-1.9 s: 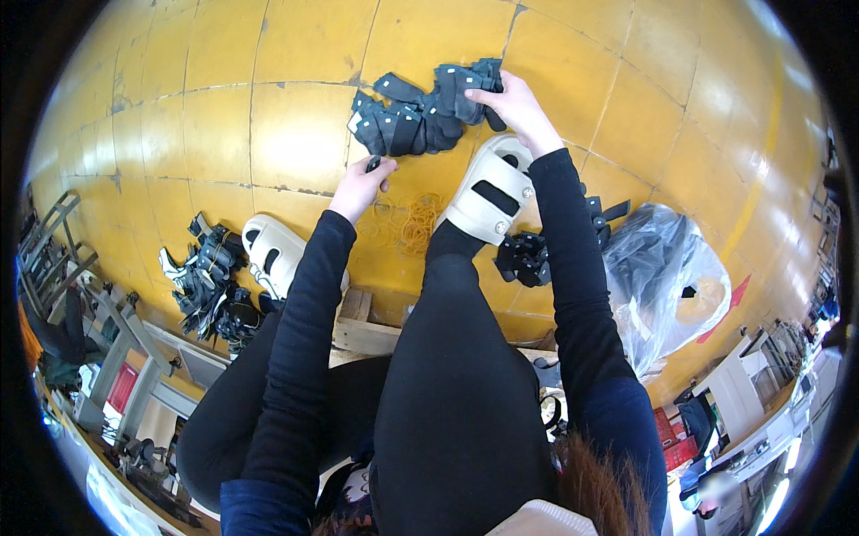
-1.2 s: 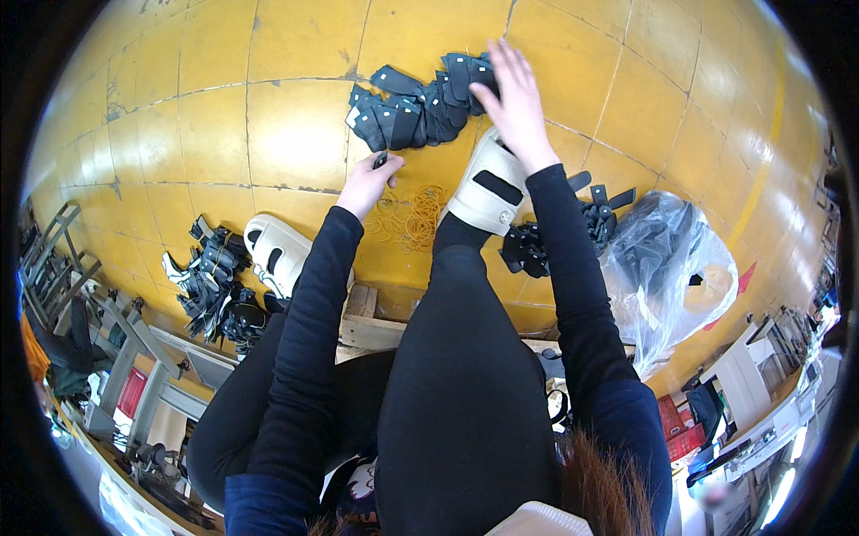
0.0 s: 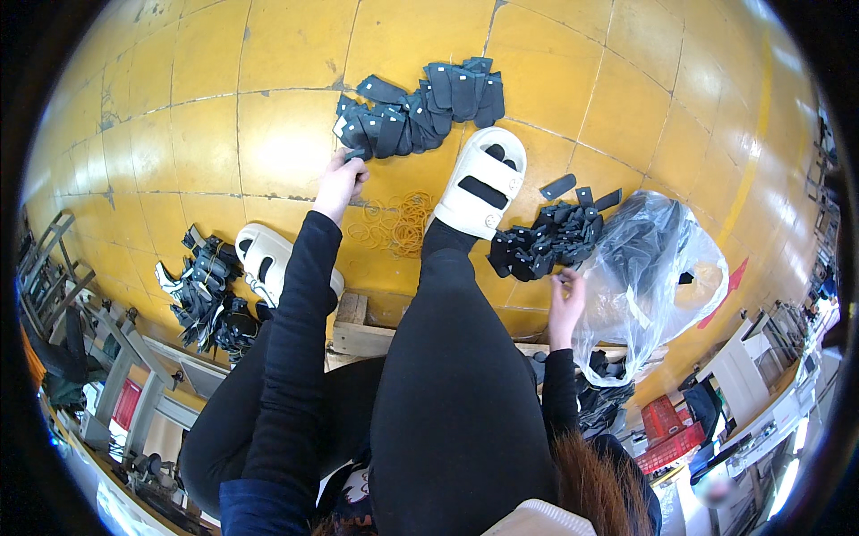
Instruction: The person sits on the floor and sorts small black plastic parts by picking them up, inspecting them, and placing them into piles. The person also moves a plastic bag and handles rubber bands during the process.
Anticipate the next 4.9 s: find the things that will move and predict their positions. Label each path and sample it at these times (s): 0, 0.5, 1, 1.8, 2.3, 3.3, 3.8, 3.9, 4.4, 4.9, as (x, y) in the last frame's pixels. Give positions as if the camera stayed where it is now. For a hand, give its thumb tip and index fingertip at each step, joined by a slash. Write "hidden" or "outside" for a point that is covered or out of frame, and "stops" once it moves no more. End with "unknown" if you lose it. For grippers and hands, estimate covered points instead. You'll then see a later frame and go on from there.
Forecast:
small stack of black tabs: (356, 154) (368, 166) (371, 164) (365, 166) (366, 164) (373, 169) (372, 169) (371, 169) (364, 169) (362, 165)
large bunch of black tabs: (523, 252) (515, 248) (517, 243) (569, 161) (492, 103) stops
bunch of black tabs with white backs: (572, 230) (572, 230) (572, 230) (572, 230) (572, 230) (572, 230) (571, 221) (571, 218) (591, 219) (537, 114)
left hand: (362, 164)/(360, 157) (375, 177)/(376, 166) (378, 176)/(376, 167) (372, 179)/(373, 165) (373, 176)/(372, 166) (379, 180)/(378, 169) (377, 180)/(376, 167) (378, 181)/(377, 170) (373, 181)/(372, 170) (374, 178)/(376, 163)
right hand: (553, 278)/(571, 265) (516, 267)/(536, 254) (511, 258)/(532, 251) (563, 181)/(581, 168) (495, 116)/(514, 100) (552, 250)/(602, 222) (558, 238)/(580, 213) (562, 235)/(581, 214) (600, 218)/(610, 212) (543, 117)/(554, 108)

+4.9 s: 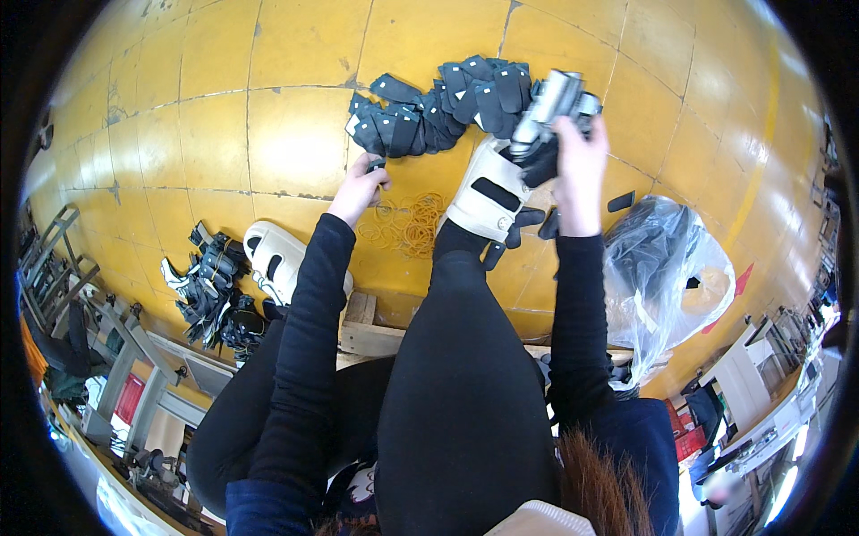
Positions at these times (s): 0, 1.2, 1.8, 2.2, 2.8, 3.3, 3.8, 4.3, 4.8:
small stack of black tabs: (376, 165) (309, 158) (342, 162) stops
bunch of black tabs with white backs: (553, 118) (414, 101) stops
small handful of black tabs: hidden hidden (565, 268) (557, 243) (532, 222) (509, 235) (498, 246) (554, 205) (554, 160)
left hand: (386, 177)/(387, 162) (325, 154)/(315, 151) (338, 158)/(333, 150) (319, 157)/(310, 145) (326, 154)/(321, 142) (336, 151)/(333, 141) (352, 152)/(352, 141) (348, 141)/(355, 133) (309, 150)/(311, 142)
right hand: (557, 119)/(568, 111) (559, 232)/(580, 220) (566, 264)/(576, 263) (554, 236)/(564, 235) (531, 227)/(546, 210) (497, 247)/(525, 214) (488, 250)/(505, 236) (537, 200)/(551, 196) (529, 231)/(536, 221)

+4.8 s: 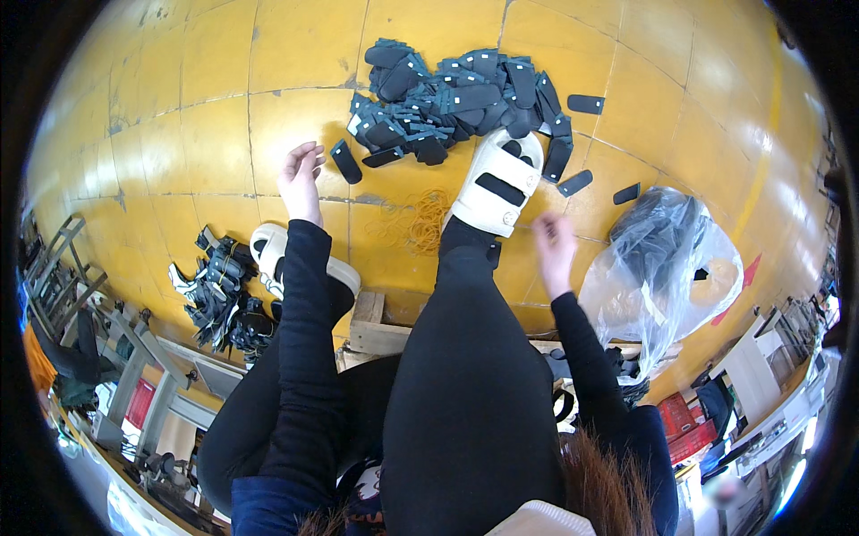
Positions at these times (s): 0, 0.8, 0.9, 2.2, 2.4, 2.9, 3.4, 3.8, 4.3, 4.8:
black rounded tab: (494, 255) (542, 213) (550, 197) (556, 179) (556, 179) hidden hidden hidden hidden hidden
black rounded tab: (627, 194) (627, 194) (627, 194) (628, 190) (630, 192) (624, 196) (600, 185) (533, 109) hidden hidden
small bunch of black tabs: hidden hidden hidden (388, 56) (388, 56) (388, 56) (376, 72) (327, 111) stops
left hand: (312, 151)/(314, 143) (323, 157)/(326, 149) (323, 157)/(326, 149) (333, 153)/(338, 145) (333, 152)/(338, 143) (374, 86)/(369, 69) (392, 77)/(369, 67) (347, 110)/(335, 99) (312, 122)/(299, 116) (428, 123)/(418, 91)
right hand: (535, 226)/(541, 215) (539, 221)/(545, 212) (550, 219)/(560, 210) (613, 186)/(635, 184) (615, 185)/(638, 186) (618, 194)/(633, 186) (610, 181)/(611, 179) (536, 120)/(537, 99) (495, 111)/(500, 98) (510, 98)/(511, 85)

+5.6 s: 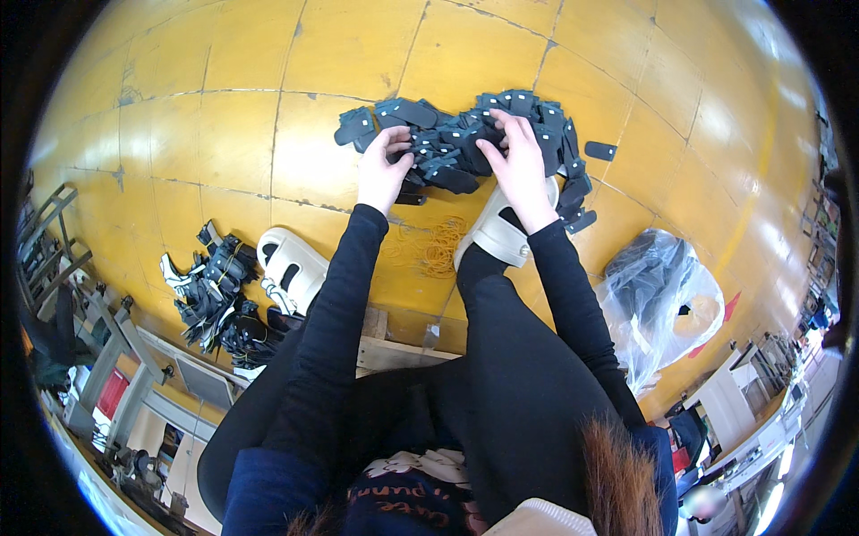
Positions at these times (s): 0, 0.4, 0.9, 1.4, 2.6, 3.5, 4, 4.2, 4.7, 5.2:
thin stack of black tabs: hidden hidden hidden hidden hidden (501, 103) (434, 148) (377, 146) (385, 172) (380, 161)
left hand: (412, 155)/(407, 130) (386, 142)/(387, 132) (417, 158)/(417, 145) (436, 187)/(432, 164) (423, 177)/(415, 162) (404, 151)/(405, 143) (444, 152)/(452, 139) (394, 147)/(403, 143) (409, 178)/(404, 167) (402, 164)/(401, 157)
right hand: (485, 145)/(494, 119) (499, 157)/(507, 133) (462, 165)/(460, 133) (447, 181)/(447, 162) (533, 121)/(542, 106) (510, 102)/(515, 97) (456, 144)/(451, 138) (467, 155)/(463, 148) (453, 170)/(451, 164) (462, 165)/(457, 151)

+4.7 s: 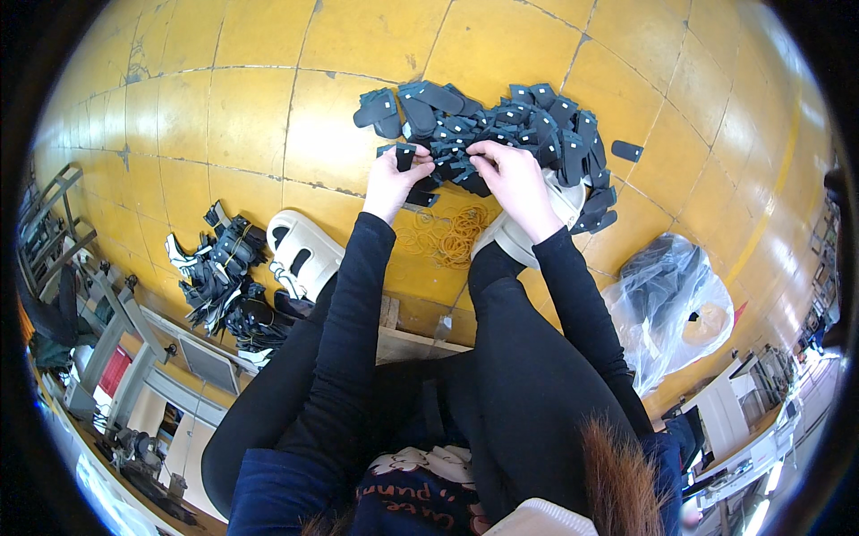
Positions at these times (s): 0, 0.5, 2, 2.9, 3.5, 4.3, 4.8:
thin stack of black tabs: (405, 157) (400, 146) (424, 150) (429, 153) (429, 156) (436, 152) (411, 139)
left hand: (430, 165)/(425, 153) (423, 150)/(422, 143) (446, 167)/(442, 157) (447, 162)/(443, 162) (444, 166)/(440, 161) (453, 153)/(453, 148) (429, 136)/(427, 136)
right hand: (477, 160)/(475, 154) (486, 156)/(482, 140) (472, 162)/(470, 155) (471, 164)/(470, 156) (468, 155)/(469, 151) (475, 164)/(476, 159) (490, 171)/(491, 172)

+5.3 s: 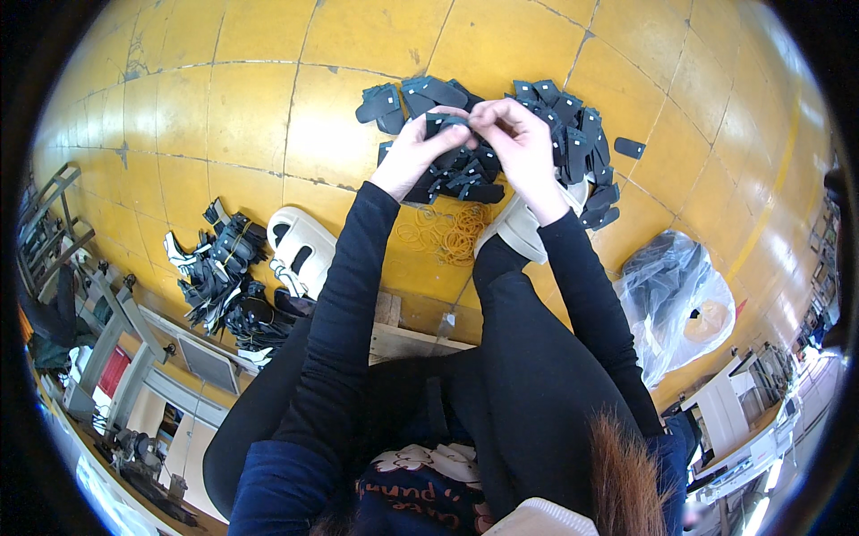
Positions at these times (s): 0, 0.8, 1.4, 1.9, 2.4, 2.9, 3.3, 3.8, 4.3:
thin stack of black tabs: (440, 129) (402, 142) (400, 133) (422, 133) (385, 133) (429, 138) (433, 142) (427, 138) (391, 136)
black tab with white back: hidden hidden hidden hidden hidden hidden hidden (529, 119) (494, 122)
left hand: (460, 124)/(464, 124) (425, 140)/(424, 144) (420, 130)/(418, 134) (440, 130)/(444, 131) (412, 121)/(416, 132) (459, 136)/(466, 129) (463, 146)/(457, 140) (467, 139)/(459, 136) (414, 137)/(401, 126)
right hand: (480, 123)/(483, 123) (454, 148)/(462, 144) (462, 144)/(461, 120) (469, 136)/(464, 126) (464, 160)/(464, 153) (478, 133)/(486, 123) (468, 142)/(483, 137) (538, 111)/(525, 119) (499, 127)/(495, 119)

